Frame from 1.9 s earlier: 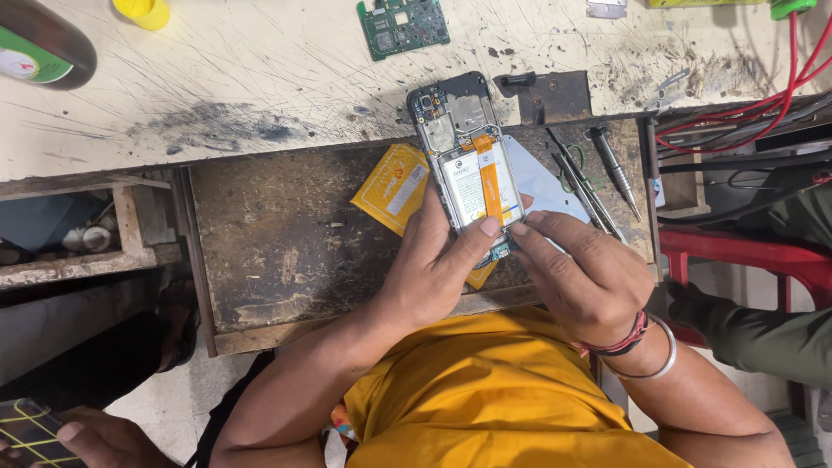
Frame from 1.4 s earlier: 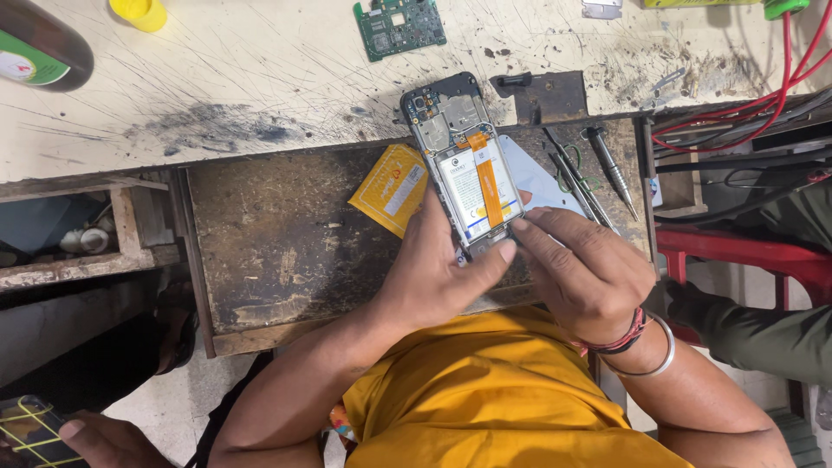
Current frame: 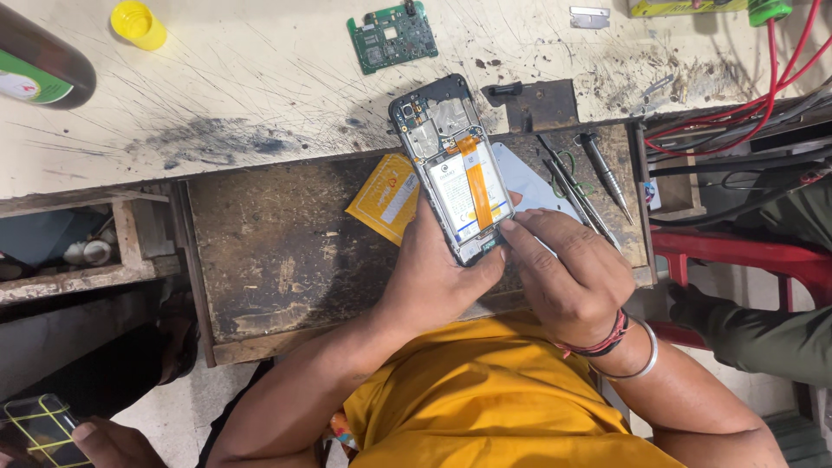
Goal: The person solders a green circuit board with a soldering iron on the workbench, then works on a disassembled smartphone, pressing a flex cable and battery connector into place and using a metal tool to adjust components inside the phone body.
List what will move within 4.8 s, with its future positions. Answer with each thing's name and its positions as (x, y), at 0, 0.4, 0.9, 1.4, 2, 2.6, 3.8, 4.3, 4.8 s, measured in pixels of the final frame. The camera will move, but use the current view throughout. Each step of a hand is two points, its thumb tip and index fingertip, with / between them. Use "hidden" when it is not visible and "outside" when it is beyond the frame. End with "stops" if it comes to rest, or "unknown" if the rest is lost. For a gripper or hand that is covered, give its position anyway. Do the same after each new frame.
left hand: (499, 249)/(475, 173) (502, 250)/(474, 175) (495, 250)/(472, 172) (507, 250)/(488, 181) (500, 248)/(490, 182) (497, 253)/(490, 189) (499, 258)/(477, 179) stops
right hand: (523, 242)/(508, 220) (523, 244)/(508, 222) (524, 240)/(510, 222) (521, 232)/(517, 217) (518, 236)/(519, 220) (517, 241)/(519, 222) (521, 246)/(534, 233) (533, 256)/(517, 240) (533, 258)/(515, 240)

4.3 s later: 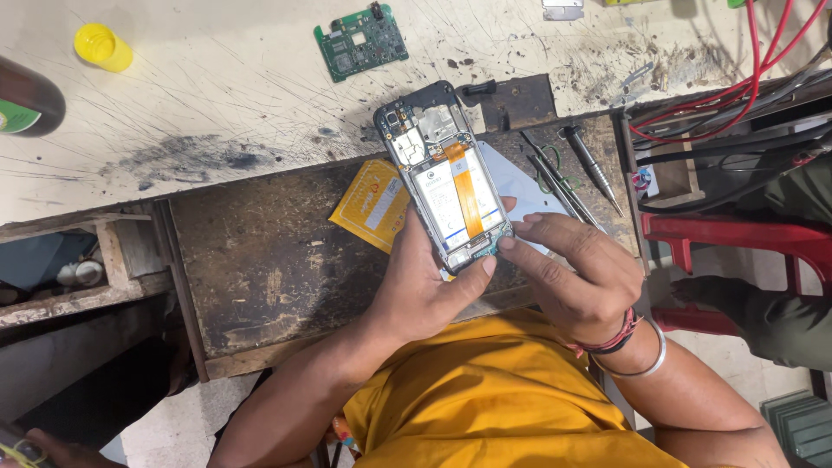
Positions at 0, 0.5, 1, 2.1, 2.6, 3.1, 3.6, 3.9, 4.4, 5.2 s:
disassembled smartphone with orange flex cable: (443, 177) (447, 175) (455, 166) (462, 168) (460, 168) (462, 169) stops
left hand: (487, 258)/(466, 183) (479, 252)/(466, 180) stops

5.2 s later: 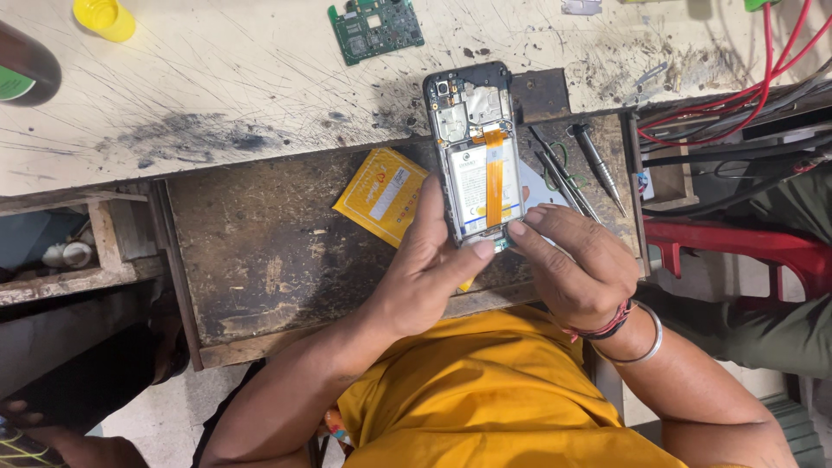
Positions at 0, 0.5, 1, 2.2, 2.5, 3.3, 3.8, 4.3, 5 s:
disassembled smartphone with orange flex cable: (474, 161) (483, 161) (473, 171) (456, 170) stops
left hand: (485, 241)/(482, 164) (471, 236)/(477, 160) (477, 244)/(464, 153) (464, 237)/(454, 147) (463, 236)/(456, 153) (485, 254)/(469, 177) (487, 251)/(472, 176) stops
right hand: (529, 235)/(516, 227) (534, 230)/(529, 225) (528, 241)/(535, 227) (519, 242)/(520, 236) (513, 242)/(518, 235) (518, 249)/(504, 237) (503, 248)/(516, 251) (496, 251)/(508, 232) (513, 248)/(498, 229)

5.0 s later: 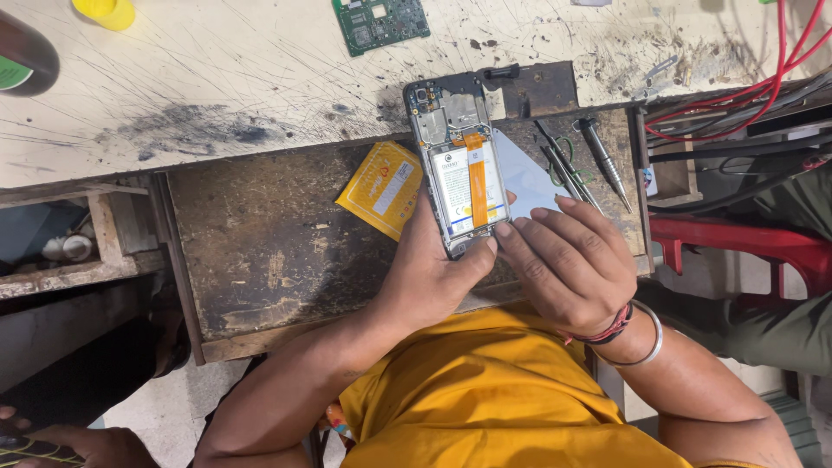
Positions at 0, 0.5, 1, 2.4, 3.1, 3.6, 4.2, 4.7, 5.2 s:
disassembled smartphone with orange flex cable: (458, 166) (448, 167) (441, 166) (439, 168) (439, 171) (441, 170) (433, 165) (447, 169) (453, 164)
left hand: (488, 242)/(476, 172) (487, 237)/(465, 174) (485, 241)/(453, 166) (488, 244)/(455, 167) (493, 242)/(456, 168) (496, 247)/(457, 171) (490, 243)/(456, 167) (490, 250)/(464, 172) (490, 237)/(471, 167)
right hand: (517, 243)/(502, 225) (508, 239)/(498, 218) (504, 238)/(498, 210) (494, 229)/(505, 206) (504, 229)/(503, 208) (504, 234)/(514, 206) (692, 204)/(708, 178) (518, 248)/(514, 231) (519, 244)/(514, 233)

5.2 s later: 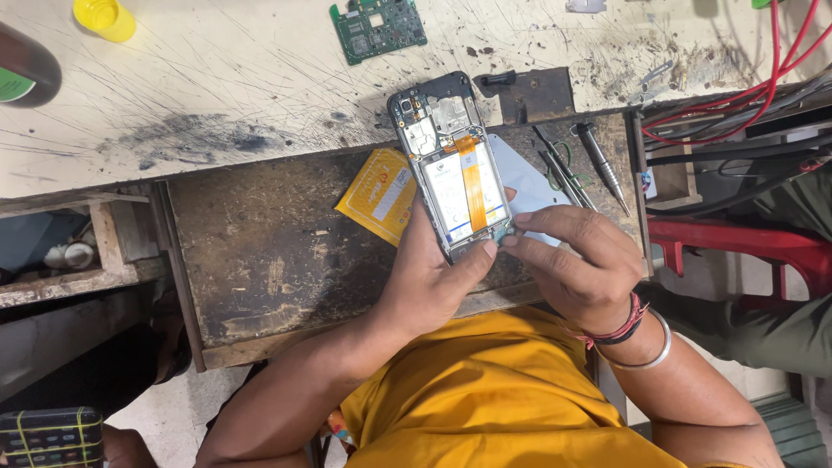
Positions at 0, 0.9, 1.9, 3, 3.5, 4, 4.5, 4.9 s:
disassembled smartphone with orange flex cable: (451, 169) (457, 165) (461, 169) (460, 173) (466, 182) (516, 237) (473, 263) (471, 270)
left hand: (489, 242)/(470, 172) (492, 240)/(472, 165) (486, 250)/(476, 166) (472, 235)/(472, 163) (481, 249)/(490, 177) (491, 294)/(480, 253) (503, 295)/(495, 278) (500, 307)/(489, 296)
right hand: (518, 249)/(513, 238) (511, 243)/(511, 228) (519, 248)/(508, 231) (522, 263)/(501, 243) (527, 254)/(514, 243) (599, 254)/(590, 253) (522, 285)/(521, 272) (516, 303)/(524, 286)

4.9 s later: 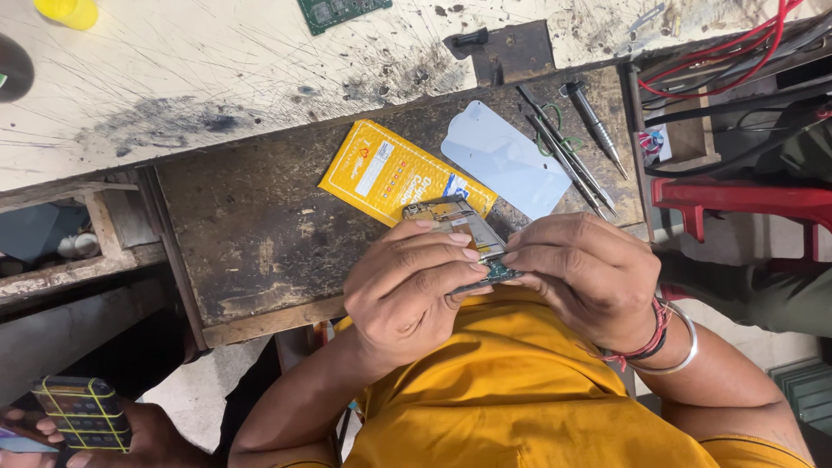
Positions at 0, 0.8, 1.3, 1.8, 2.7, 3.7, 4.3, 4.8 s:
left hand: (490, 277)/(478, 266) (474, 293)/(481, 291) (466, 301)/(483, 295) unknown
right hand: (509, 273)/(515, 255) (513, 287)/(508, 268) (515, 298)/(507, 276) (515, 299)/(504, 278) (525, 287)/(504, 273) (509, 293)/(505, 270) (515, 293)/(507, 277) (516, 293)/(506, 279)

